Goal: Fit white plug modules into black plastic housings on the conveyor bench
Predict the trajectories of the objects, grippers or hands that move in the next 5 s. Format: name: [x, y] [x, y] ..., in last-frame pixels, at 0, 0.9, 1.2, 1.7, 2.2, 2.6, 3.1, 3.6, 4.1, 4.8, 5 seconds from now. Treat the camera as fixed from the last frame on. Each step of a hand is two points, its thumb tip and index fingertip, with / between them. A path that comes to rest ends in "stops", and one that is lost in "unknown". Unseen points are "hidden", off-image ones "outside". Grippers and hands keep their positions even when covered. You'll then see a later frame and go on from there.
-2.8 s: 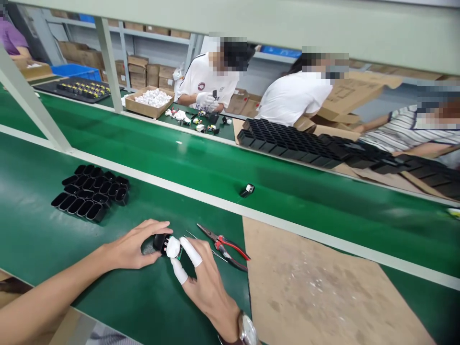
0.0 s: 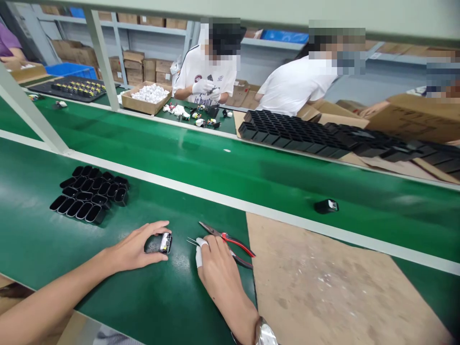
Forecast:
black plastic housing: [165, 243] [167, 251] [168, 251] [171, 250] [171, 251] [167, 253] stops
white plug module: [165, 241] [172, 252] [173, 252] [172, 250] [175, 249] [172, 250] stops
metal tweezers: [195, 241] [184, 244] [183, 246] [186, 249] [186, 247] [182, 245] [176, 247] stops
left hand: [163, 257]/[169, 222] [165, 266]/[174, 230] [165, 266]/[175, 230] [163, 262]/[174, 228] [160, 257]/[177, 228] [163, 260]/[178, 229] stops
right hand: [208, 251]/[197, 249] [195, 256]/[189, 263] [196, 261]/[191, 272] [193, 265]/[189, 275] [192, 261]/[191, 273] [192, 258]/[186, 262] [191, 258]/[188, 272] stops

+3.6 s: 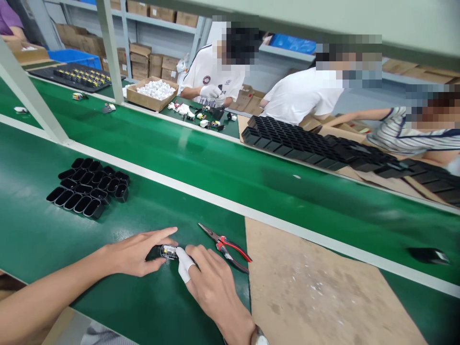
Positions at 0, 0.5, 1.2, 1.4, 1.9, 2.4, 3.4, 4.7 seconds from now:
black plastic housing: [164, 253] [165, 253] [166, 253] [166, 252] [176, 250] [187, 251] [180, 163] [283, 195]
white plug module: [170, 251] [170, 251] [172, 251] [172, 251] [182, 248] [192, 249] [182, 161] [294, 192]
metal tweezers: [180, 249] [181, 248] [181, 248] [180, 248] [193, 244] stops
left hand: [161, 260]/[177, 228] [161, 260]/[177, 227] [161, 259]/[177, 227] [161, 259]/[177, 227] [165, 264]/[170, 253] [162, 259]/[171, 259] [175, 164]/[174, 159] [180, 236]/[182, 237]
right hand: [190, 261]/[188, 275] [189, 258]/[188, 272] [189, 259]/[188, 274] [189, 260]/[188, 274] [206, 256]/[196, 249] [180, 262]/[177, 249] [200, 255]/[193, 247] [203, 253]/[194, 249]

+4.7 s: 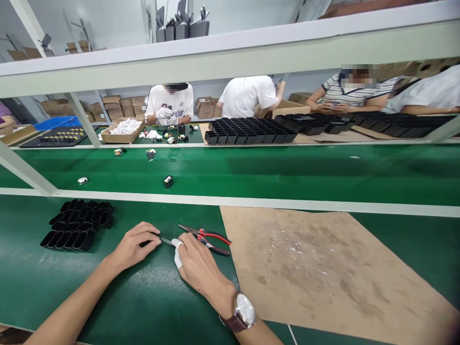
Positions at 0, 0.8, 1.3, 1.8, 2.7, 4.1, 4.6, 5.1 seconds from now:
metal tweezers: [171, 242] [182, 236] [183, 234] [185, 235] [199, 247] stops
white plug module: [83, 180] [83, 180] [83, 180] [117, 180] [140, 251] [131, 220] [125, 218] [121, 219]
black plastic housing: [106, 219] [106, 219] [106, 219] [106, 219] [104, 219] [149, 241] [155, 244] [154, 247]
left hand: [159, 241]/[162, 241] [158, 242]/[163, 241] [140, 209]/[141, 209] [123, 181]/[121, 176] [114, 219]/[110, 216] [151, 249]/[151, 246] [152, 253]/[155, 228] [152, 252]/[157, 229]
right hand: [186, 252]/[178, 250] [196, 246]/[187, 244] [198, 243]/[188, 242] [200, 246]/[190, 243] [164, 259]/[163, 246] [173, 253]/[167, 234] [170, 252]/[163, 235] [168, 253]/[163, 233]

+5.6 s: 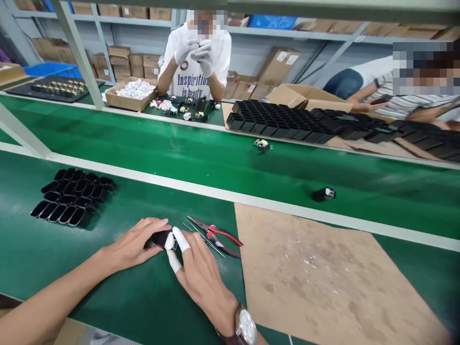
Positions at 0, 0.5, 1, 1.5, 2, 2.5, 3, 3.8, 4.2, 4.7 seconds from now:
metal tweezers: [206, 241] [206, 241] [190, 228] [181, 236] [175, 238] stops
white plug module: [170, 241] [167, 240] [160, 236] [160, 240] [162, 242] [160, 238] [163, 239] stops
left hand: [159, 243]/[168, 220] [159, 249]/[167, 226] [157, 249]/[164, 219] [164, 255]/[167, 230] [166, 258]/[168, 231] [159, 248]/[171, 226] [157, 246]/[170, 225] [158, 248]/[171, 228] [157, 248]/[168, 235] [157, 248]/[168, 232]
right hand: [176, 248]/[172, 231] [171, 254]/[170, 249] [195, 240]/[189, 235] [193, 248]/[184, 242] [189, 250]/[183, 256] [189, 252]/[180, 254] [190, 250]/[186, 262] stops

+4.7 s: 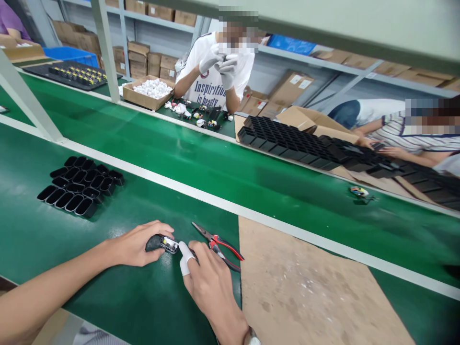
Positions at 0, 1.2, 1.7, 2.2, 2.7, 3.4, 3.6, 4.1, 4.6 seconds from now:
metal tweezers: [179, 244] [178, 245] [184, 242] [180, 241] [198, 250] [198, 250] [198, 250] [197, 251] [181, 238]
white plug module: [170, 243] [169, 243] [175, 244] hidden hidden [178, 161] [199, 168] stops
black plastic housing: [166, 245] [165, 245] [171, 247] [171, 229] [178, 229] [179, 163] [197, 171] stops
left hand: [160, 249]/[173, 235] [160, 251]/[174, 233] [164, 254]/[172, 247] [162, 223]/[161, 220] [159, 211]/[155, 211] [170, 160]/[166, 153] [176, 176]/[173, 166] [175, 234]/[177, 234] [171, 231]/[183, 228]
right hand: [194, 257]/[186, 267] [192, 255]/[186, 267] [201, 259]/[191, 256] [192, 248]/[185, 237] [177, 261]/[169, 262] [154, 279]/[159, 279] [153, 278]/[158, 278] [160, 274]/[162, 277] [194, 248]/[187, 249]

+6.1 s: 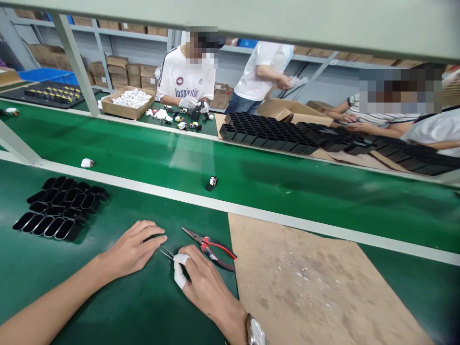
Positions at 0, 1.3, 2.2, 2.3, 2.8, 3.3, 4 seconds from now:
metal tweezers: [170, 255] [201, 259] stops
white plug module: [87, 163] hidden [162, 250] [161, 250] [161, 252] [160, 267] [160, 262]
black plastic housing: [101, 195] hidden hidden [95, 196] [138, 231] [140, 239] [146, 242]
left hand: [155, 243]/[168, 240] [126, 177]/[128, 167] [118, 206]/[115, 195] [107, 196]/[102, 194] [146, 233]/[144, 236] [147, 249]/[155, 235] [155, 270]/[153, 259]
right hand: [182, 261]/[175, 265] [170, 273]/[161, 268] [165, 263]/[165, 247] [161, 261]/[162, 244] [164, 257]/[157, 244] [166, 276]/[162, 243] [168, 279]/[163, 261]

